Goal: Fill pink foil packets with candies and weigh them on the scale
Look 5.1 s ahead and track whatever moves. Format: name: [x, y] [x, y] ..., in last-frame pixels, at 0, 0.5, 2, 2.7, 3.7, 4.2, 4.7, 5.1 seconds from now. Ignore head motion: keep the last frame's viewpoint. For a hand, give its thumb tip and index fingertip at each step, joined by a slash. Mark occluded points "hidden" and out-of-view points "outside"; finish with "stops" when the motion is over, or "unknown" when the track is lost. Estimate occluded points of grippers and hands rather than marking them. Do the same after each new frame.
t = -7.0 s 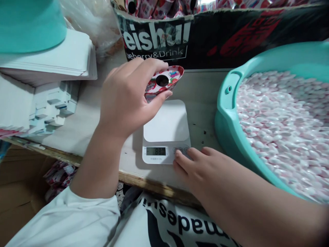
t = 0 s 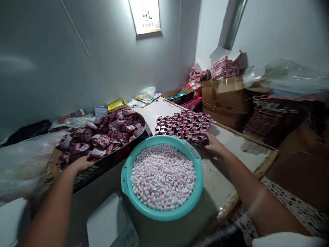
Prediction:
pink foil packet: hidden [92, 156] [145, 177] stops
handful of pink-white candies: hidden hidden [152, 161] [165, 157] [152, 159] [161, 154] [159, 165] [161, 166]
left hand: [97, 162]/[92, 163] [100, 165]/[97, 163] [152, 183]/[145, 173] [150, 180]/[140, 177] [150, 180]/[145, 172] stops
right hand: [200, 147]/[199, 135] [174, 172]/[163, 156] [154, 168]/[151, 167] [162, 168]/[159, 157] [150, 170]/[149, 167] [153, 163]/[155, 162] [147, 171]/[149, 172] [151, 173]/[153, 167]

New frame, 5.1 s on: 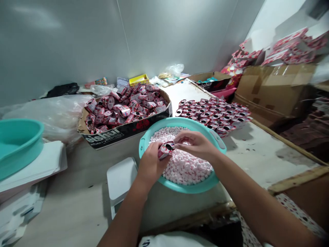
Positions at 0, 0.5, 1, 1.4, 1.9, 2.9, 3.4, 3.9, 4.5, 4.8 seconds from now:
handful of pink-white candies: [186, 143] [186, 141] [186, 147] [177, 142] [180, 146] [177, 139] [173, 139] [183, 149] [182, 136] [175, 143]
right hand: [175, 146]/[175, 142] [175, 145]/[174, 142] [173, 147]/[171, 148] [163, 141]/[163, 143] [175, 157]/[168, 142] [166, 146]/[165, 144] [173, 134]/[168, 138] [178, 159]/[174, 148] [170, 140]/[171, 137] [165, 147]/[163, 142]

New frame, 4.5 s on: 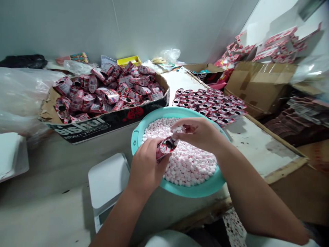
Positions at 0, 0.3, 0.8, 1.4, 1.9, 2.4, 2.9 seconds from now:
handful of pink-white candies: [187, 130] [180, 138] [185, 134] [188, 136] [189, 137] [187, 135] [188, 138]
right hand: [172, 134]/[172, 131] [167, 144]/[164, 137] [174, 139]/[166, 130] [178, 139]/[175, 140] [177, 144]/[174, 141] [174, 139]/[175, 140] [175, 139]/[173, 142]

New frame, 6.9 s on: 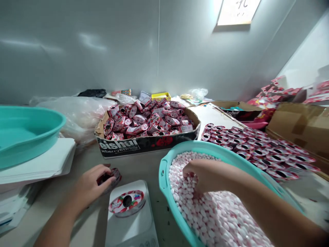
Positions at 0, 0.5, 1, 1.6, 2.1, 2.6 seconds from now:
handful of pink-white candies: [191, 178] [194, 168] [191, 167] [166, 171] [126, 194] [127, 192]
left hand: [114, 176]/[111, 176] [122, 230]/[122, 191] [103, 174]/[106, 158] [105, 177]/[106, 164] [103, 175]/[105, 163] [107, 176]/[110, 166]
right hand: [201, 192]/[191, 183] [197, 178]/[192, 172] [187, 172]/[187, 169] [161, 180]/[161, 177] [127, 200]/[128, 200] [126, 202]/[121, 197]

